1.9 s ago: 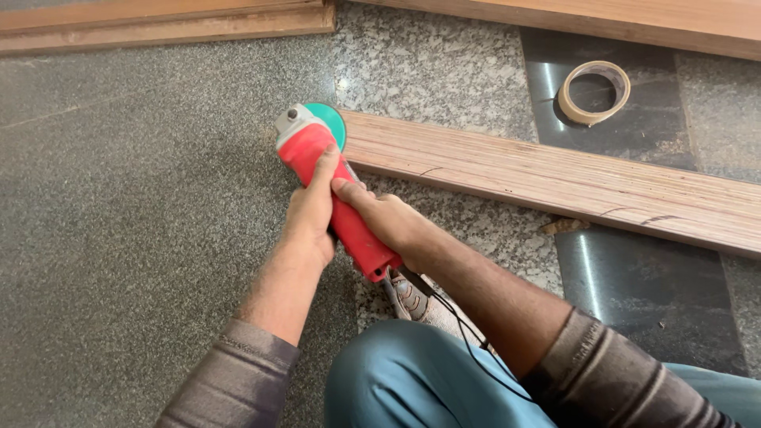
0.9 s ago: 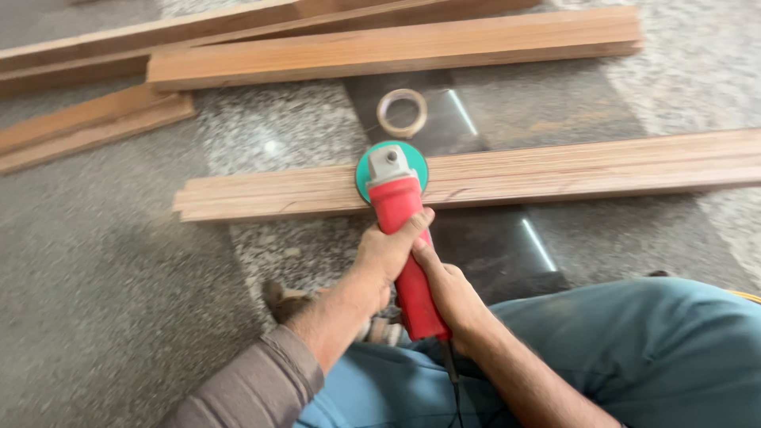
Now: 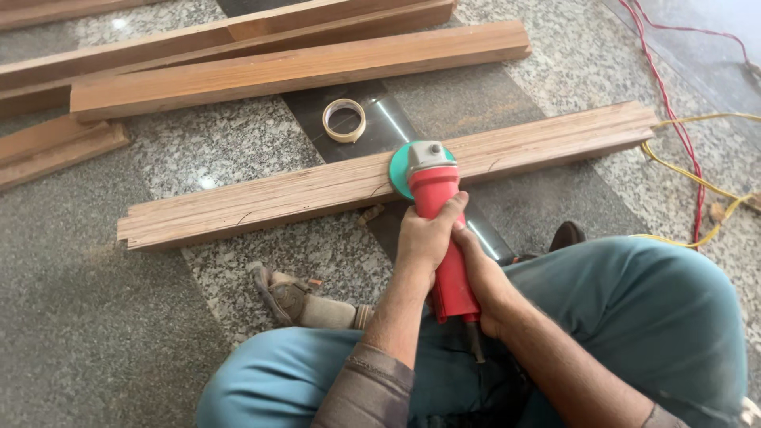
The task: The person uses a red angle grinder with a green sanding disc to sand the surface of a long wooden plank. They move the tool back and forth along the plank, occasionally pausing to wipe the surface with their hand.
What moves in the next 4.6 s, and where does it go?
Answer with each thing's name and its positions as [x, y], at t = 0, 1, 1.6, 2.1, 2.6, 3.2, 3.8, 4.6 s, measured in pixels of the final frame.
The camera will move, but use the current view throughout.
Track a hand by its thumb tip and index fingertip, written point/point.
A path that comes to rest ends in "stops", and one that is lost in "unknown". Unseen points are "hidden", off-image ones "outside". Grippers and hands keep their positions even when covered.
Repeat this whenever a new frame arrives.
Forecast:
red angle grinder with green disc: [439, 222] [436, 225] [474, 216] [507, 204] [514, 209] [532, 200] [562, 190] [571, 191]
left hand: [459, 198]/[448, 203] [451, 196]/[437, 203] [497, 189]/[475, 195] [535, 173]/[514, 183] [543, 187]/[516, 196] [568, 177]/[536, 184] [595, 162]/[562, 167] [606, 164]/[574, 170]
right hand: [460, 227]/[431, 253] [459, 228]/[439, 272] [504, 223]/[483, 264] [532, 207]/[504, 242] [536, 216]/[498, 245] [554, 210]/[514, 233] [589, 195]/[552, 228] [603, 196]/[572, 236]

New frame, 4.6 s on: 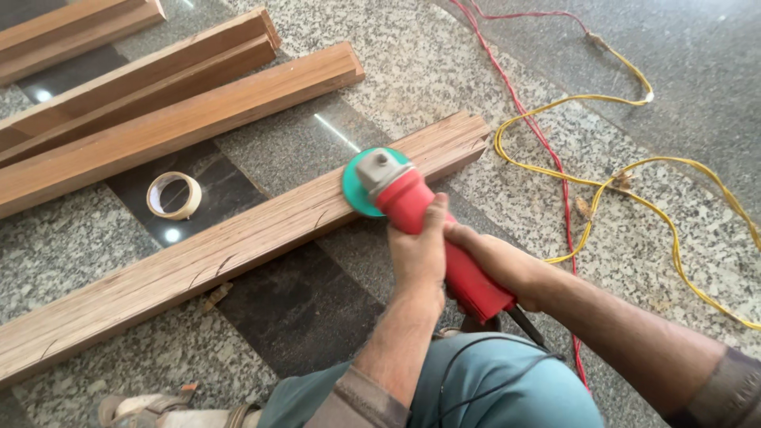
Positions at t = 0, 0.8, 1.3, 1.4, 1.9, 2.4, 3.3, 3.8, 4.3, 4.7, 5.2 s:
red angle grinder with green disc: [422, 226] [489, 189] [450, 200] [439, 210] [480, 196] [442, 213] [380, 222] [388, 218] [477, 203] [342, 209] [433, 182]
left hand: [440, 197]/[424, 201] [516, 157]/[495, 164] [467, 166]/[451, 174] [459, 176]/[444, 183] [507, 162]/[479, 174] [462, 181]/[449, 187] [393, 191]/[386, 196] [403, 187]/[394, 191] [501, 174]/[470, 182] [352, 180]/[363, 188] [461, 177]/[440, 193]
right hand: [449, 227]/[439, 267] [516, 182]/[496, 226] [474, 196]/[457, 235] [466, 207]/[448, 244] [506, 189]/[487, 223] [473, 214]/[458, 254] [404, 217]/[399, 258] [417, 216]/[412, 257] [508, 201]/[488, 224] [373, 222]/[384, 254] [449, 200]/[402, 216]

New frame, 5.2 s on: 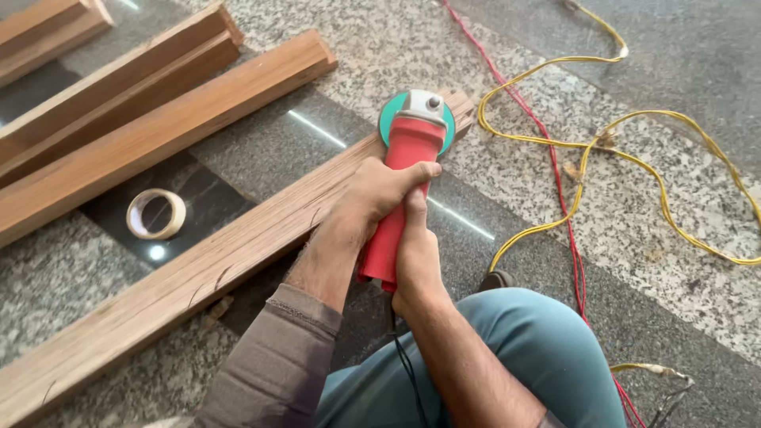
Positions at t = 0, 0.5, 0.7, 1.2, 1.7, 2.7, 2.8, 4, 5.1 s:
red angle grinder with green disc: [405, 178] [398, 178] [420, 170] [337, 251] [321, 295] [275, 359] [280, 353] [227, 365] outside
left hand: [433, 171]/[416, 188] [428, 169]/[411, 180] [445, 165]/[426, 175] [361, 242]/[355, 254] [336, 272]/[334, 271] [275, 356]/[275, 334] [283, 350]/[279, 335] [228, 341]/[237, 333] outside/[118, 403]
right hand: [422, 195]/[379, 216] [414, 195]/[369, 215] [434, 188]/[388, 205] [353, 271]/[323, 302] [345, 310]/[327, 334] [299, 377]/[296, 382] [305, 373]/[301, 377] [251, 373]/[247, 410] outside

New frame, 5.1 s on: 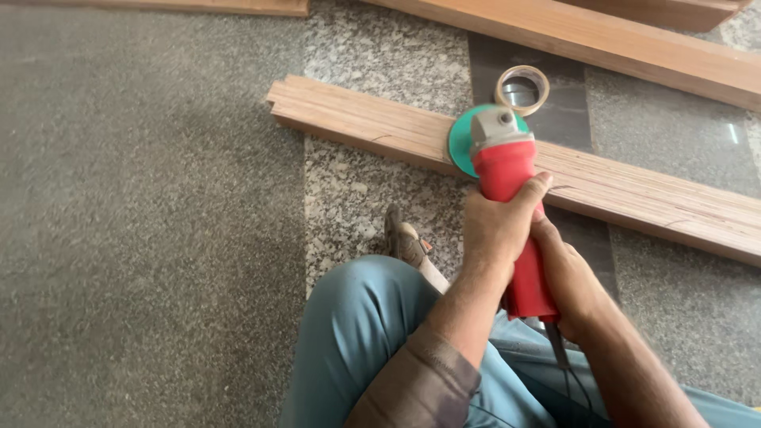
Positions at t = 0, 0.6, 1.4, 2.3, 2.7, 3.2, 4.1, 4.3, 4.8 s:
red angle grinder with green disc: [511, 202] [274, 123] [332, 169] [332, 181] [307, 178] [321, 170] [305, 162] [357, 173] [316, 162]
left hand: [544, 169]/[513, 174] [310, 130]/[302, 121] [350, 183]/[334, 164] [349, 195]/[337, 175] [331, 186]/[325, 171] [344, 182]/[337, 168] [332, 168]/[324, 160] [376, 186]/[365, 160] [343, 166]/[335, 154]
right hand: [538, 209]/[500, 239] [247, 264]/[265, 226] [260, 222]/[291, 213] [256, 239]/[298, 233] [243, 247]/[288, 237] [256, 233]/[290, 223] [251, 239]/[283, 227] [277, 223]/[311, 217] [258, 230]/[295, 218]

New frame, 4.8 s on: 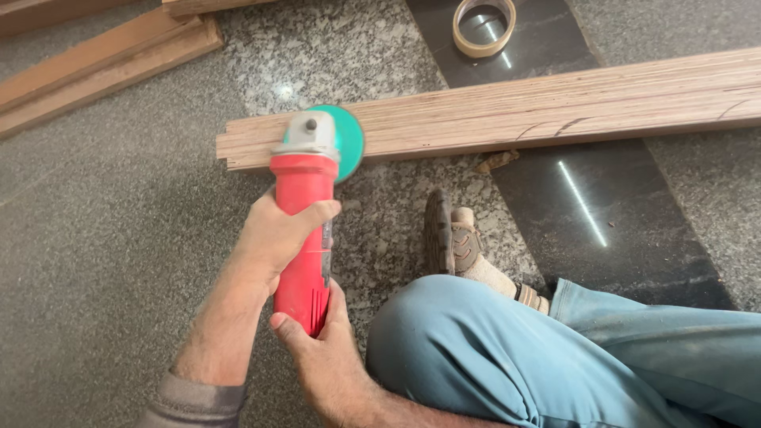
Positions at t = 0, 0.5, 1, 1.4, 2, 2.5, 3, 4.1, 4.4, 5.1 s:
red angle grinder with green disc: [306, 212] [368, 190] [367, 202] [266, 224] [236, 238] [236, 233] [259, 238] [216, 228] [238, 251] [219, 243]
left hand: [337, 208]/[323, 192] [394, 198]/[373, 180] [393, 215]/[374, 188] [297, 215]/[290, 205] [258, 228]/[254, 225] [262, 228]/[254, 220] [283, 233]/[274, 217] [231, 203]/[230, 204] [258, 234]/[258, 235] [236, 224]/[237, 225]
right hand: [276, 316]/[310, 276] [296, 286]/[326, 260] [302, 293]/[331, 270] [241, 330]/[272, 291] [223, 339]/[256, 303] [217, 340]/[248, 307] [231, 343]/[261, 310] [219, 316]/[255, 276] [228, 345]/[262, 303] [220, 339]/[262, 297]

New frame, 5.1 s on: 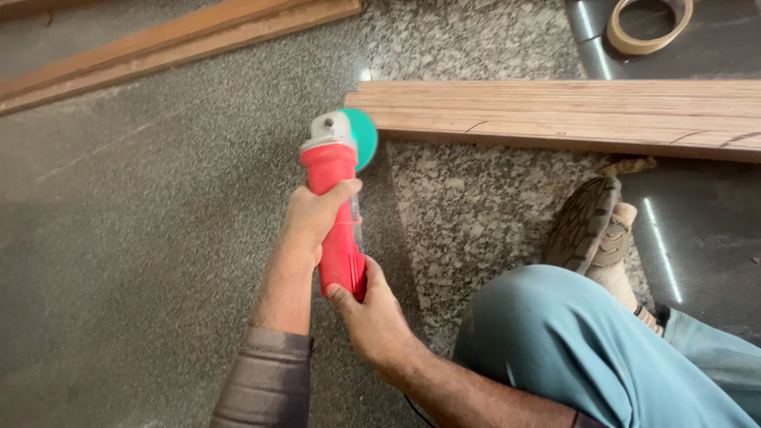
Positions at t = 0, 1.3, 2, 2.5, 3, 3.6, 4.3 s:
red angle grinder with green disc: [335, 200] [425, 184] [397, 188] [432, 180] [476, 178] [332, 194] [355, 270]
long pale layered wooden plank: [601, 115] [601, 115] [601, 115] [601, 115] [601, 115] [601, 115] [675, 102]
left hand: [356, 183]/[350, 187] [452, 187]/[431, 158] [425, 185]/[409, 174] [462, 187]/[448, 167] [506, 190]/[480, 169] [330, 179]/[326, 180] [316, 245]/[358, 227]
right hand: [330, 285]/[361, 258] [378, 268]/[408, 246] [370, 280]/[400, 254] [388, 274]/[422, 248] [410, 258]/[441, 239] [352, 287]/[384, 241] [669, 128]/[666, 70]

